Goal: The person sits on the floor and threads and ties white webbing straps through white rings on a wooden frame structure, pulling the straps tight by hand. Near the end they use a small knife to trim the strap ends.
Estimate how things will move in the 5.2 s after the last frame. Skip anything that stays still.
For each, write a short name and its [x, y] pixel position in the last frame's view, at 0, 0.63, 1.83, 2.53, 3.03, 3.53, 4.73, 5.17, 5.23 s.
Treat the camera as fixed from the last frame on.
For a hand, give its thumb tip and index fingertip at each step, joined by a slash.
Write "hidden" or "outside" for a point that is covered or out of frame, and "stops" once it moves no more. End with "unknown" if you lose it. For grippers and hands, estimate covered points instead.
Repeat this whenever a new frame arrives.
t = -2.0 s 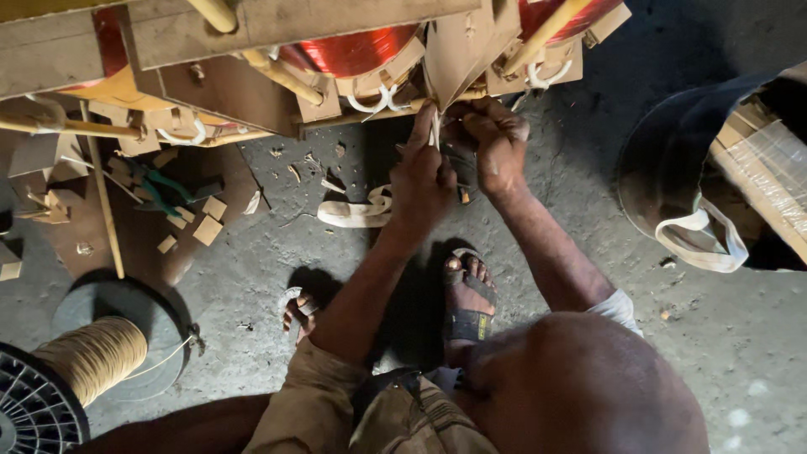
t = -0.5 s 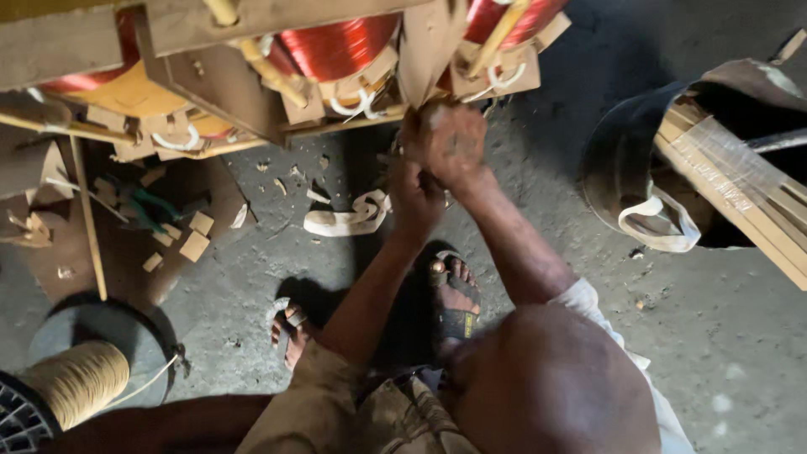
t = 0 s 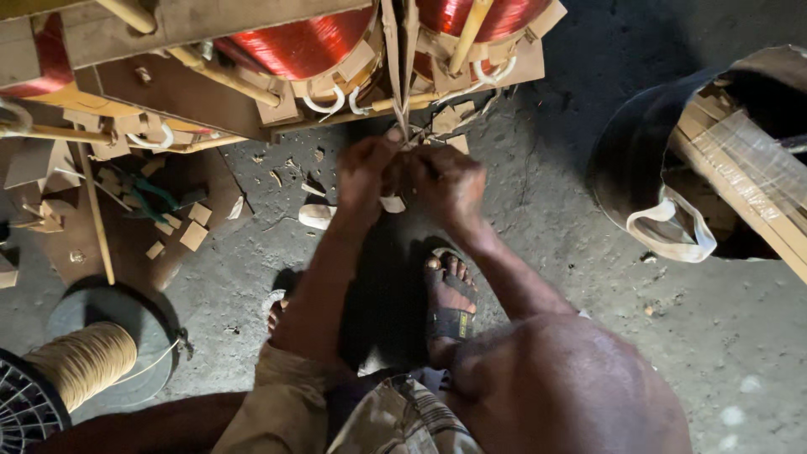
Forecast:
white cloth webbing strap: [402, 126] [404, 130] [398, 136] [391, 133] [403, 129] [407, 164] [410, 187] [417, 164] [419, 168]
left hand: [398, 136]/[400, 148] [405, 143]/[405, 140] [381, 152]/[380, 153] [379, 135]/[376, 150] [396, 137]/[410, 131] [400, 135]/[405, 141] [407, 147]/[419, 139] [389, 129]/[389, 132] [388, 133]/[387, 132]
right hand: [416, 156]/[414, 148] [417, 136]/[417, 114] [442, 137]/[443, 140] [424, 159]/[417, 148] [402, 156]/[410, 141] [430, 146]/[409, 125] [409, 140]/[409, 135] [452, 119]/[445, 114] [452, 127]/[444, 118]

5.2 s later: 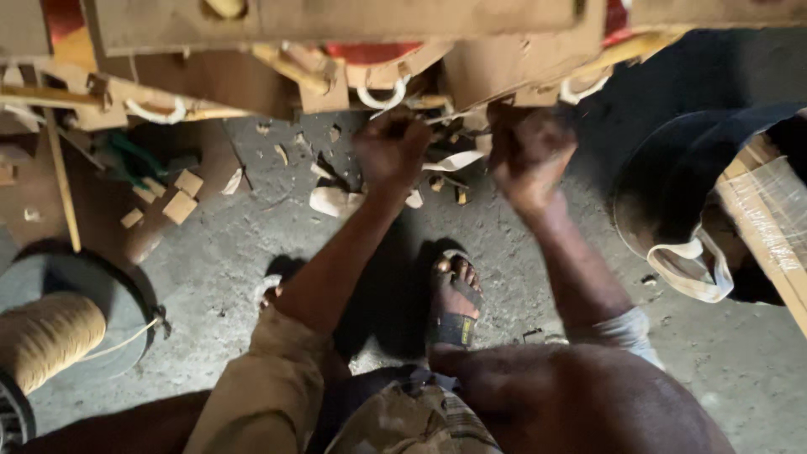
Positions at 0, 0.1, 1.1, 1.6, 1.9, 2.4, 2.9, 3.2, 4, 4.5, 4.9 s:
white cloth webbing strap: [451, 161] [454, 166] [460, 203] [435, 164] [436, 193] [362, 203] [362, 202] [358, 202] [357, 202] [346, 204] [319, 203]
grey metal cutting pliers: [460, 160] [460, 160] [460, 160] [466, 171] [469, 177] [473, 185] [502, 155] [493, 155] [481, 140] [471, 177] [471, 188]
left hand: [425, 116]/[426, 121] [426, 122]/[426, 122] [434, 149]/[438, 140] [428, 125]/[418, 114] [451, 121]/[443, 133] [453, 122]/[447, 123] [457, 126]/[450, 119] [447, 128]/[449, 124] [446, 129]/[449, 134] [439, 180]/[436, 171] [356, 209]/[350, 192]
right hand: [499, 118]/[494, 111] [497, 126]/[491, 116] [490, 154]/[482, 156] [442, 206]/[430, 198] [446, 176]/[439, 162] [475, 203]/[476, 199] [494, 180]/[509, 176] [487, 176]/[496, 174] [482, 160]/[494, 143] [459, 178]/[477, 135] [356, 248]/[354, 164]

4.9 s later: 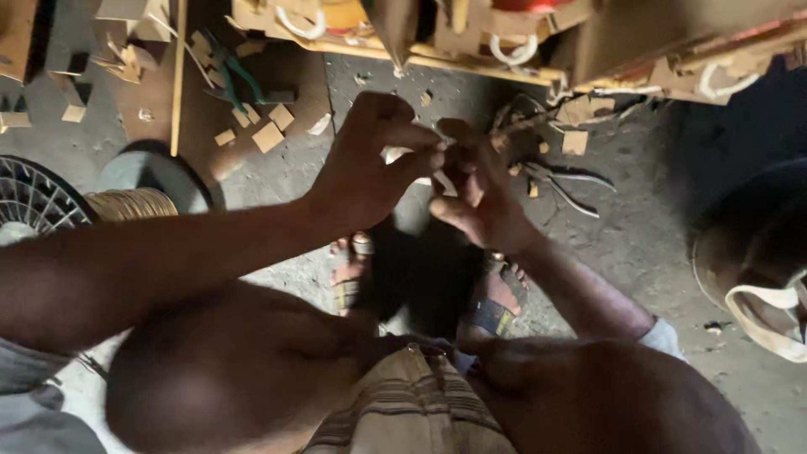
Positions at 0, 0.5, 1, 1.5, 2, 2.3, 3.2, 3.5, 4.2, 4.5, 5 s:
white cloth webbing strap: [410, 151] [425, 168] [436, 174] [433, 166] [472, 110] [452, 102] [445, 107] [444, 102] [405, 96] [405, 99] [408, 112]
left hand: [444, 164]/[443, 147] [371, 112]/[370, 100] [442, 107]/[429, 61] [445, 67]/[447, 34] [394, 63]/[401, 72] [407, 50]/[411, 57] [409, 33]/[411, 27] [408, 62]/[416, 79] [407, 122]/[406, 119] stops
right hand: [434, 203]/[450, 123] [457, 112]/[453, 108] [448, 77]/[442, 57] [447, 71]/[436, 58] [473, 139]/[474, 139] [439, 119]/[432, 116] [435, 130]/[462, 96] [442, 127]/[456, 95] [409, 102]/[435, 57] [396, 109]/[430, 55] [391, 180]/[390, 183]

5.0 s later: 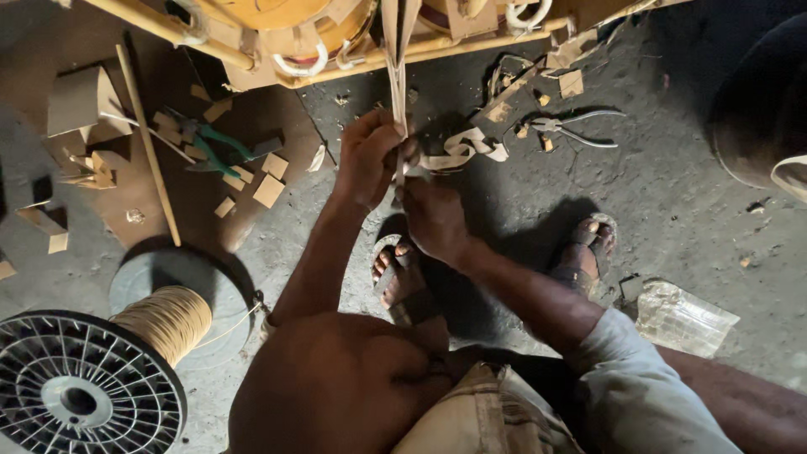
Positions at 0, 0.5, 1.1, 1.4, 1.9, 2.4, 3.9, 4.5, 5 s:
white cloth webbing strap: [400, 113] [402, 99] [399, 78] [399, 66] [398, 62] [410, 167] [419, 157] [424, 155] [413, 155]
left hand: [400, 127]/[405, 126] [413, 120]/[403, 125] [418, 114]/[414, 120] [423, 114]/[415, 106] [408, 122]/[409, 106] [393, 100]/[392, 99] [392, 103]/[387, 89] [388, 91]/[382, 97] [402, 92]/[421, 87]
right hand: [405, 186]/[405, 190] [438, 59]/[426, 31] [389, 78]/[400, 73] [376, 50]/[392, 63] [363, 43]/[390, 63] [410, 92]/[405, 80] [430, 78]/[430, 76] [449, 129]/[436, 117] [410, 136]/[418, 111]

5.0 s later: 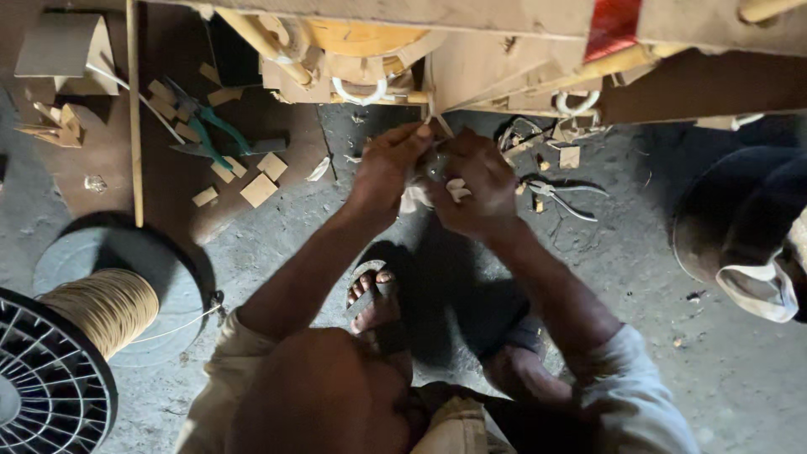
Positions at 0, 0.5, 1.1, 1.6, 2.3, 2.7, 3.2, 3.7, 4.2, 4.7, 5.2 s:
white cloth webbing strap: [422, 193] [434, 201] [432, 199] [430, 200] [440, 202] [442, 173] [443, 198] [453, 200] [450, 200] [457, 199] [463, 197]
grey metal cutting pliers: [561, 194] [561, 194] [561, 194] [561, 194] [561, 194] [561, 194] [564, 197] [496, 191] [473, 151] [477, 151] [509, 174]
left hand: [424, 130]/[441, 129] [433, 129]/[437, 126] [419, 130]/[436, 125] [430, 141]/[436, 131] [422, 156]/[424, 143] [435, 138]/[416, 129] [429, 124]/[427, 134] [439, 120]/[427, 135] [433, 130]/[439, 135] [433, 135]/[435, 134] [446, 165]/[449, 164]
right hand: [425, 176]/[441, 156] [449, 150]/[448, 140] [445, 129]/[452, 121] [454, 142]/[448, 133] [461, 178]/[462, 171] [442, 225]/[430, 204] [570, 211]/[571, 189] [498, 215]/[506, 207] [474, 177]/[478, 158] [473, 175]/[491, 161] [512, 199]/[520, 190]

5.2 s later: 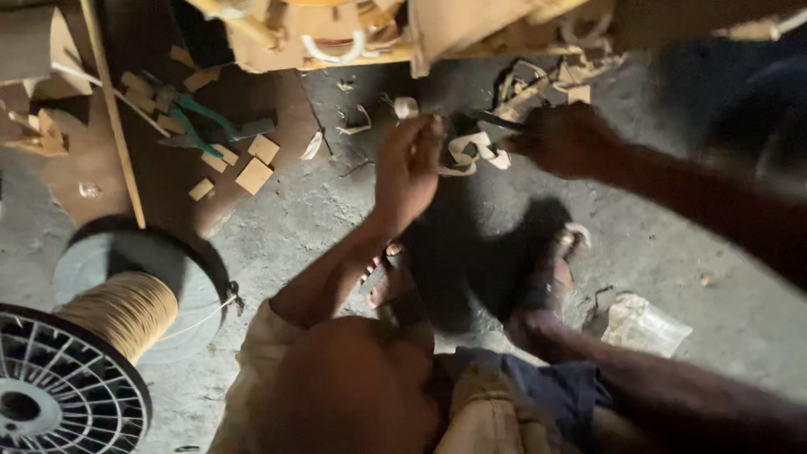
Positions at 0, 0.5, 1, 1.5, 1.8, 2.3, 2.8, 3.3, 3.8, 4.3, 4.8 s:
white cloth webbing strap: [464, 154] [547, 138] [591, 149] [609, 106] [670, 78] outside [671, 93] [645, 75] [636, 78] [657, 56] [674, 53]
grey metal cutting pliers: [511, 124] [628, 175] stops
left hand: [441, 121]/[444, 120] [590, 194]/[597, 175] [575, 128]/[570, 117] [600, 30]/[597, 26] [599, 69]/[595, 84] [704, 51]/outside [667, 19]/outside [629, 70]/[620, 67] [614, 91]/[612, 88] [677, 95]/[668, 87] [683, 103]/[679, 78]
right hand: [517, 150]/[525, 140] [574, 165]/[607, 122] [652, 95]/[646, 91] [620, 55]/[612, 39] [662, 106]/[702, 59] [726, 14]/[716, 12] [707, 10]/outside [640, 90]/[648, 59] [633, 123]/[606, 128] [668, 22]/[647, 39] [692, 11]/[675, 16]

